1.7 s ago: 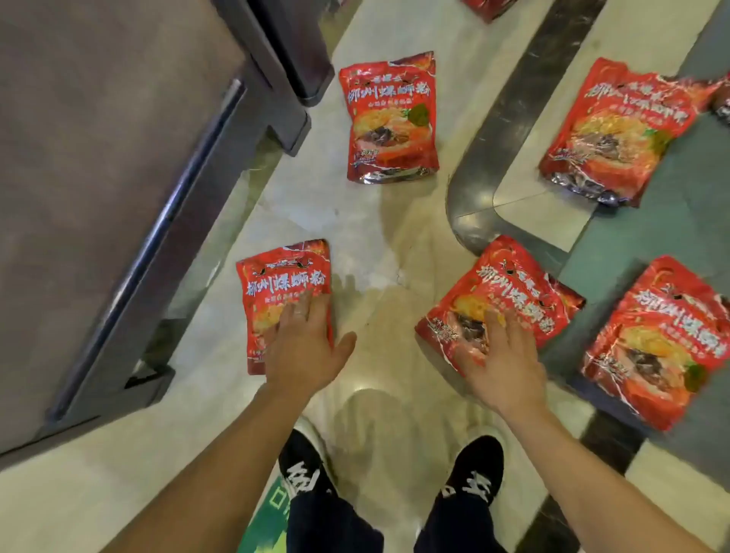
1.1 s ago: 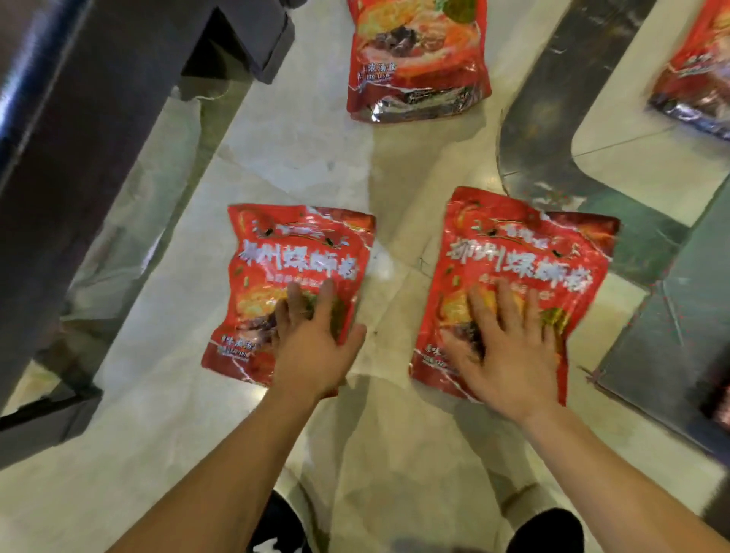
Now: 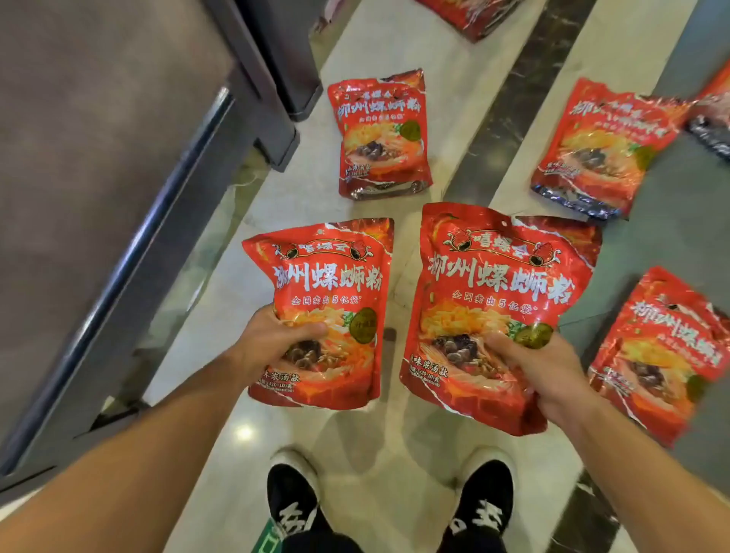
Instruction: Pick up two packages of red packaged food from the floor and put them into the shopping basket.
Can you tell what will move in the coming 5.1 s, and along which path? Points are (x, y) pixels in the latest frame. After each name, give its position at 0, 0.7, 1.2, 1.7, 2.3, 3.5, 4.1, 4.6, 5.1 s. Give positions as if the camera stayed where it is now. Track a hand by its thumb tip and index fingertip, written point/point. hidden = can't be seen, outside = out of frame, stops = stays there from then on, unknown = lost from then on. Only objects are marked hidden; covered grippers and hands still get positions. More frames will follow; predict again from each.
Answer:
red noodle packet: (323, 314) hidden hidden hidden hidden hidden hidden outside outside
red noodle packet: (493, 316) hidden hidden hidden hidden hidden hidden outside outside

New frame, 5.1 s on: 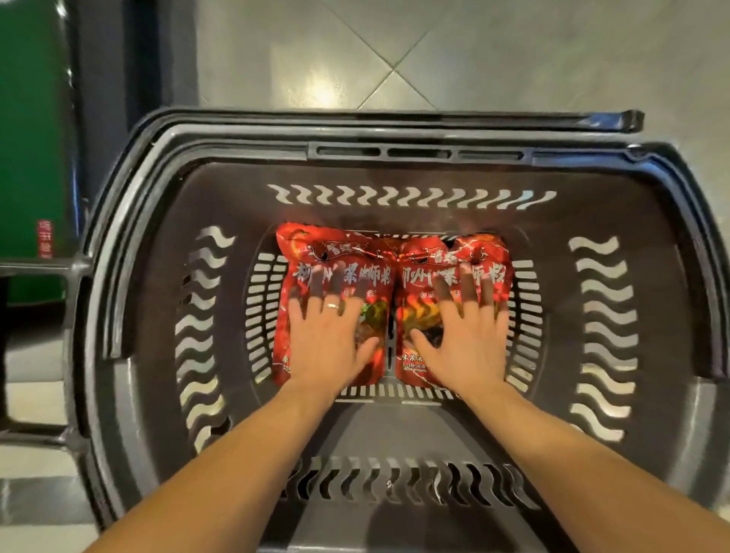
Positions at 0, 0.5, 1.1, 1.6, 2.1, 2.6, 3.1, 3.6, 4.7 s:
red noodle packet: (334, 306) (335, 312) (334, 308) (308, 336) (308, 336) (308, 336) hidden hidden hidden
red noodle packet: (453, 310) (443, 315) (443, 310) (446, 326) (446, 326) (446, 326) hidden hidden hidden
left hand: (377, 336)/(357, 288) (374, 313)/(349, 266) (386, 319)/(372, 281) (392, 311)/(354, 241) unknown
right hand: (413, 330)/(441, 296) (406, 319)/(430, 300) (399, 325)/(419, 286) (420, 308)/(445, 261) unknown

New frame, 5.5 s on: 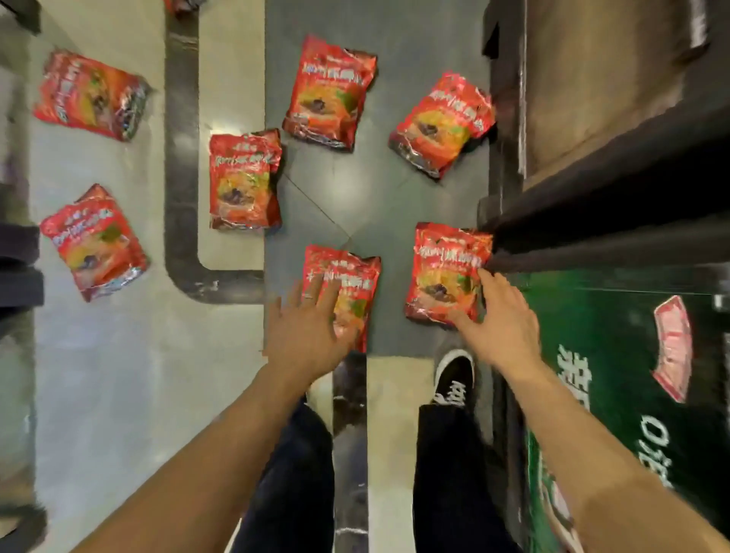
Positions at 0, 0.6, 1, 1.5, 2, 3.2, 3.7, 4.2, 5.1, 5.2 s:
red noodle packet: (340, 296) (337, 298) (350, 276) (350, 279) (355, 270) hidden hidden hidden hidden hidden
red noodle packet: (447, 274) (447, 273) (420, 281) (424, 283) (431, 280) hidden hidden hidden hidden hidden
left hand: (357, 320)/(334, 275) (364, 311)/(355, 285) (381, 281)/(368, 256) (357, 282)/(337, 281) (364, 282)/(353, 271) unknown
right hand: (450, 304)/(483, 268) (436, 302)/(458, 280) (413, 308)/(429, 286) (419, 287)/(437, 283) (427, 284)/(435, 276) unknown

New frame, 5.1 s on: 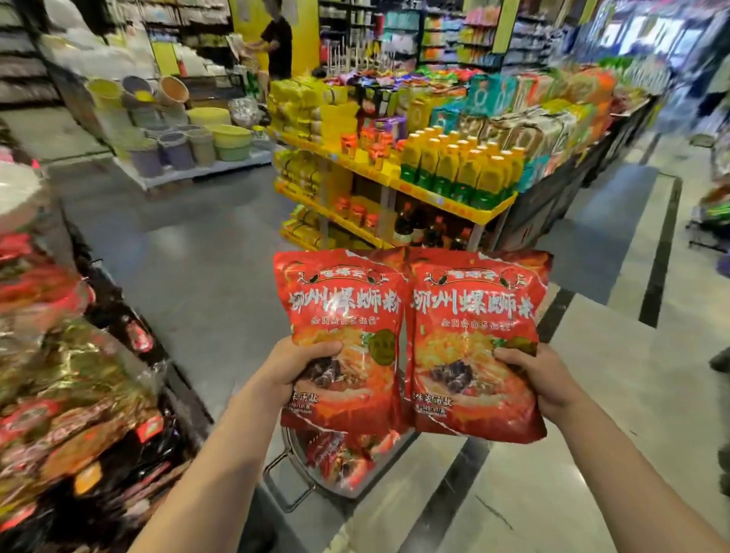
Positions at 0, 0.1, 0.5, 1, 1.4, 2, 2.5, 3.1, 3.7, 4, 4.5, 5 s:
red noodle packet: (343, 342) (340, 323) (321, 322) (334, 384) (341, 425) (336, 455) (338, 458) (338, 459) (338, 452) (338, 446) stops
red noodle packet: (477, 343) (460, 322) (406, 301) (380, 342) (379, 387) (369, 413) (368, 417) (370, 421) (368, 416) (364, 400) stops
left hand: (346, 353)/(337, 340) (341, 333)/(334, 324) (328, 326)/(315, 329) (340, 379)/(327, 393) (347, 424)/(338, 428) (332, 456)/(324, 471) (344, 447)/(327, 451) (355, 446)/(340, 441) (353, 438)/(338, 438) (349, 395)/(328, 389) (309, 294)/(275, 283) (266, 387)/(180, 391)
right hand: (489, 356)/(487, 334) (473, 334)/(474, 320) (417, 312)/(419, 309) (389, 347)/(388, 346) (385, 391)/(384, 390) (380, 417)/(380, 404) (359, 426)/(366, 417) (363, 443)/(358, 429) (360, 430)/(356, 419) (351, 391)/(345, 380) (311, 285)/(299, 266) (288, 369)/(238, 342)

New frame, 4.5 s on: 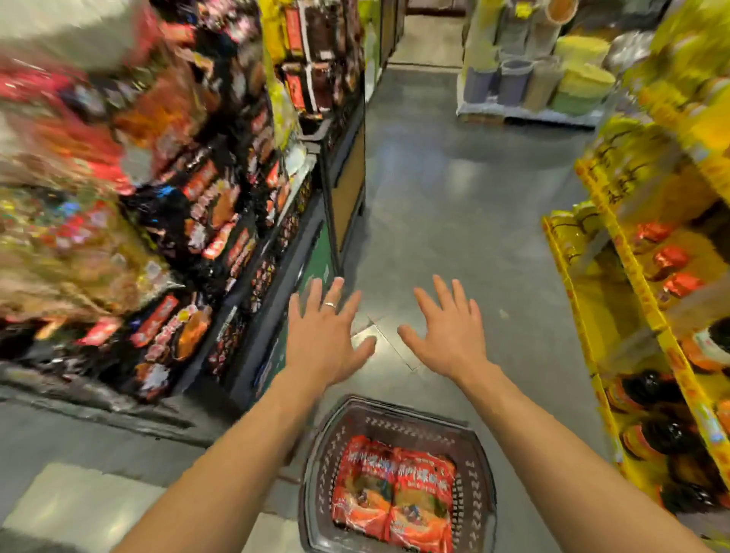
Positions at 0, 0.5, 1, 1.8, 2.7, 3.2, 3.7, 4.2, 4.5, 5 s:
left hand: (374, 334)/(358, 284) outside unknown
right hand: (398, 322)/(415, 283) (3, 469)/(62, 348) unknown

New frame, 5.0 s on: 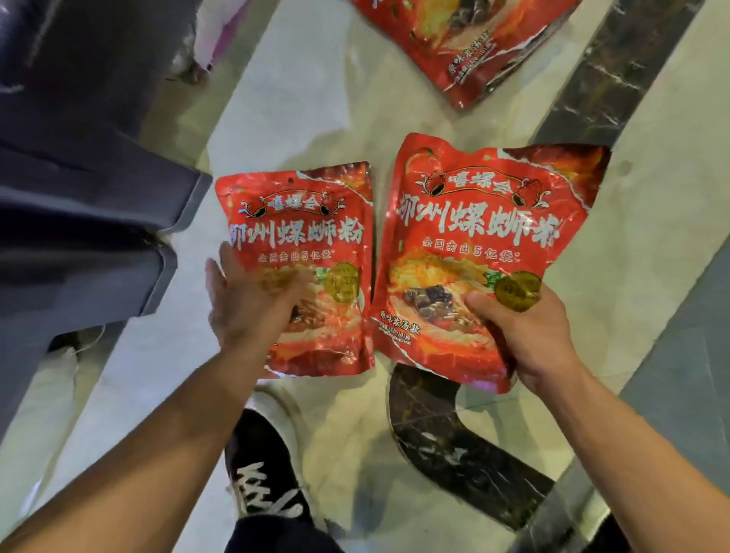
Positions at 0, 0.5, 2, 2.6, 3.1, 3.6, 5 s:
red noodle packet: (479, 260) (538, 302) hidden hidden hidden hidden hidden
left hand: (306, 272)/(226, 242) (322, 297)/(298, 284) unknown
right hand: (463, 293)/(486, 272) (557, 348)/(548, 312) unknown

